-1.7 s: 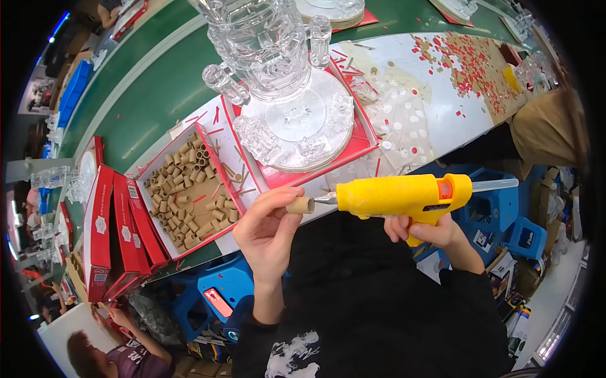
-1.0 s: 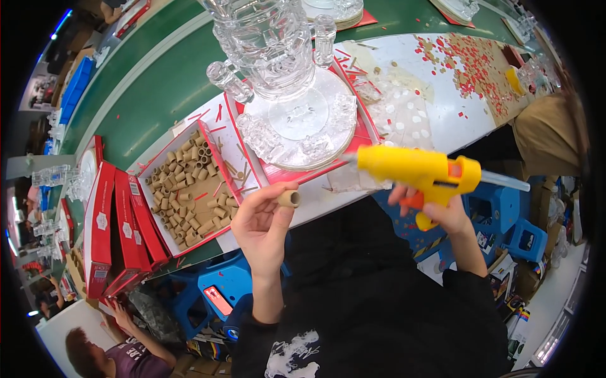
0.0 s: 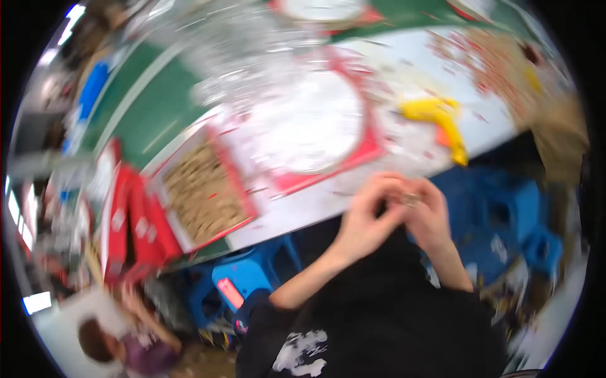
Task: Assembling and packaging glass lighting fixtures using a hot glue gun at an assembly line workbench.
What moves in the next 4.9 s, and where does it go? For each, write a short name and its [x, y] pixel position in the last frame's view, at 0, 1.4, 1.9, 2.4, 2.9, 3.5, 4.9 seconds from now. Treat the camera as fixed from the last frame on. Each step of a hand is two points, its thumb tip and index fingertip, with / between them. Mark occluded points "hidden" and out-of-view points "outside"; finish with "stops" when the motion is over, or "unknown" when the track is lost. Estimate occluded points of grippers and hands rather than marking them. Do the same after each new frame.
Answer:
yellow hot glue gun: [437, 115] [437, 115] [437, 115] [437, 115] [437, 115] [455, 117] [463, 168]
small brown cardboard tube: [409, 199] [405, 154] [398, 156] [395, 156] [392, 156] [388, 154] [378, 151]
left hand: [404, 208]/[405, 192] [377, 163]/[382, 147] [382, 164]/[382, 149] [383, 163]/[383, 147] [381, 163]/[382, 148] [377, 162]/[376, 148] [367, 153]/[367, 141]
right hand: [407, 201]/[404, 189] [415, 156]/[405, 144] [406, 160]/[402, 147] [403, 162]/[399, 147] [399, 161]/[396, 148] [459, 138]/[470, 123] [453, 203]/[444, 175]

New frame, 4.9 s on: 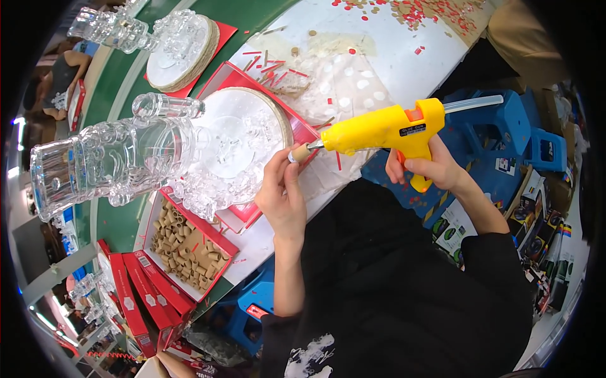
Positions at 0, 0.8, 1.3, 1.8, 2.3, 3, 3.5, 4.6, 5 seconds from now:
yellow hot glue gun: [393, 130] [395, 133] [396, 134] [389, 130] [382, 51] [382, 52] [384, 52] [386, 42] [384, 45]
small brown cardboard tube: [301, 153] [303, 152] [303, 152] [296, 148] [304, 148] [310, 146] [314, 144] hidden hidden
glass figurine fixture in red box tray: [194, 151] [194, 151] [194, 151] [194, 151] [194, 151] [194, 151] [194, 151] [171, 150] [94, 197]
right hand: [408, 165]/[386, 138] [409, 167]/[389, 142] [406, 171]/[392, 145] [395, 158]/[385, 134] [379, 72]/[376, 70] [379, 76]/[375, 74] [381, 76]/[374, 73] [383, 64]/[380, 53] [379, 66]/[377, 56]

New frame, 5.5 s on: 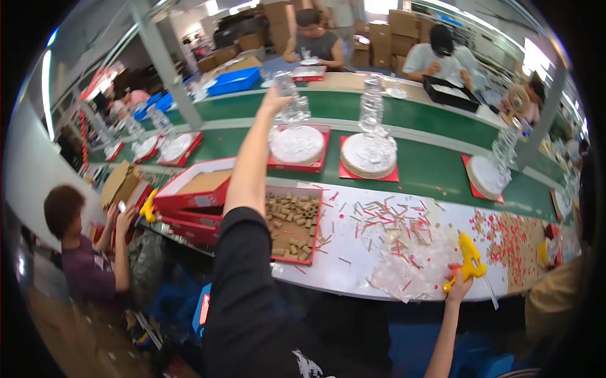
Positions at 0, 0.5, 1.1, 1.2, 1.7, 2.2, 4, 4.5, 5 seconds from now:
yellow hot glue gun: [470, 259] [474, 258] [478, 262] [482, 268] [478, 263] [471, 251] [474, 271] [476, 269] [485, 254]
red cardboard box tray: [201, 184] [212, 181] [404, 239] [387, 267] [387, 255] [393, 261] [409, 246] [396, 254] [391, 253]
left hand: [280, 93]/[272, 81] [239, 176]/[228, 167] [348, 237]/[348, 234] [362, 244]/[357, 242] [355, 247]/[362, 236] [357, 252]/[364, 243] [349, 347]/[344, 345] [343, 291]/[332, 285] [348, 288]/[346, 281]
right hand: [455, 265]/[458, 260] [465, 269]/[466, 260] [464, 267]/[463, 259] [469, 269]/[466, 260] [471, 272]/[466, 266] [459, 264]/[458, 254] [469, 279]/[466, 271] [470, 275]/[466, 267] [471, 270]/[469, 257]

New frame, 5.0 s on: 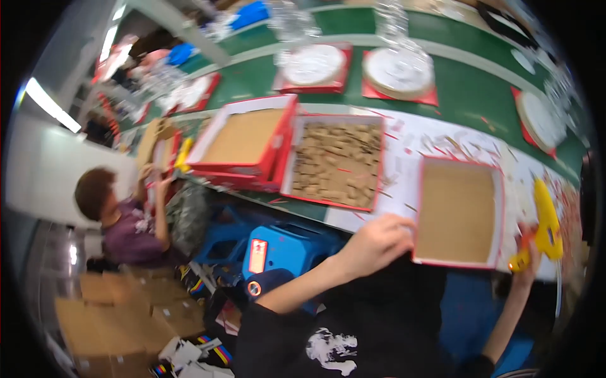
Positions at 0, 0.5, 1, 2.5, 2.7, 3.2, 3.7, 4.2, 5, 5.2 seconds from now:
yellow hot glue gun: [544, 225] [477, 204] [477, 192] [467, 198] [469, 196] [471, 198] [502, 205] [512, 210] [508, 208] [505, 206]
red cardboard box tray: [457, 213] [454, 215] [442, 208] [445, 209] [448, 206] [443, 211] [449, 207] stops
left hand: [404, 250]/[402, 241] [421, 225]/[424, 213] [418, 220]/[422, 206] [411, 217]/[414, 199] [412, 214]/[414, 196] [417, 218]/[416, 199] [417, 213]/[416, 195] [416, 214]/[416, 197] [410, 215]/[413, 197] [411, 215]/[413, 197]
right hand: [528, 240]/[528, 223] [463, 223]/[466, 212] [469, 214]/[467, 201] [455, 211]/[457, 208] [455, 209]/[457, 206] [465, 211]/[466, 213] [493, 220]/[491, 217] [505, 221]/[502, 219] [495, 219]/[493, 219] [494, 217]/[493, 219]

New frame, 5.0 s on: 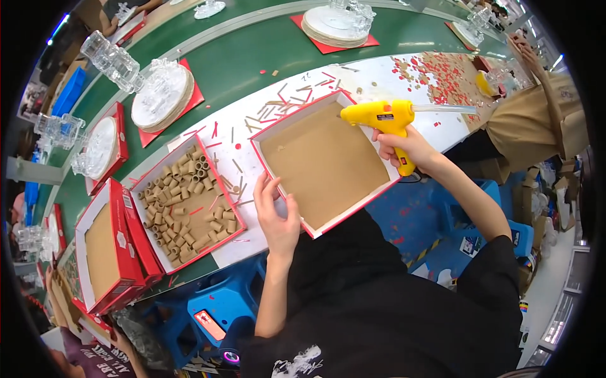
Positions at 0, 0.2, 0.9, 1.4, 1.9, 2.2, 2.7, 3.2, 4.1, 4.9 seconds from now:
yellow hot glue gun: [384, 117] [380, 118] [387, 112] [374, 116] [381, 163] [370, 160] [383, 147] [380, 192] [382, 190] [420, 167]
right hand: [378, 136]/[376, 137] [375, 136]/[376, 137] [386, 125]/[387, 127] [373, 133]/[370, 132] [378, 186]/[382, 187] [376, 179]/[380, 179] [388, 160]/[393, 166] [383, 222]/[378, 216] [386, 215]/[380, 208] [418, 192]/[421, 193]

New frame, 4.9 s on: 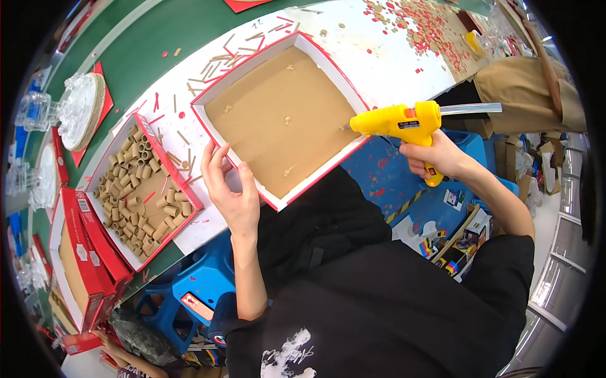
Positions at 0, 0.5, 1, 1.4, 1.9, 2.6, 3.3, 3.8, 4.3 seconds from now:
yellow hot glue gun: [403, 123] [419, 97] [393, 51] stops
glass figurine fixture on flat red card: [66, 112] [66, 112] [58, 109] [63, 108] [124, 69] [252, 76] [278, 79] [246, 98] [266, 93]
left hand: [242, 164]/[228, 147] [246, 164]/[227, 146] [51, 108]/[32, 112] [38, 99]/[35, 110] unknown
right hand: [401, 151]/[405, 152] [422, 105]/[406, 111] [418, 71]/[411, 79] [411, 77]/[405, 86] [407, 68]/[400, 76] [410, 69]/[402, 77] [410, 69]/[404, 77] [329, 55]/[321, 51] [267, 78]/[254, 73]

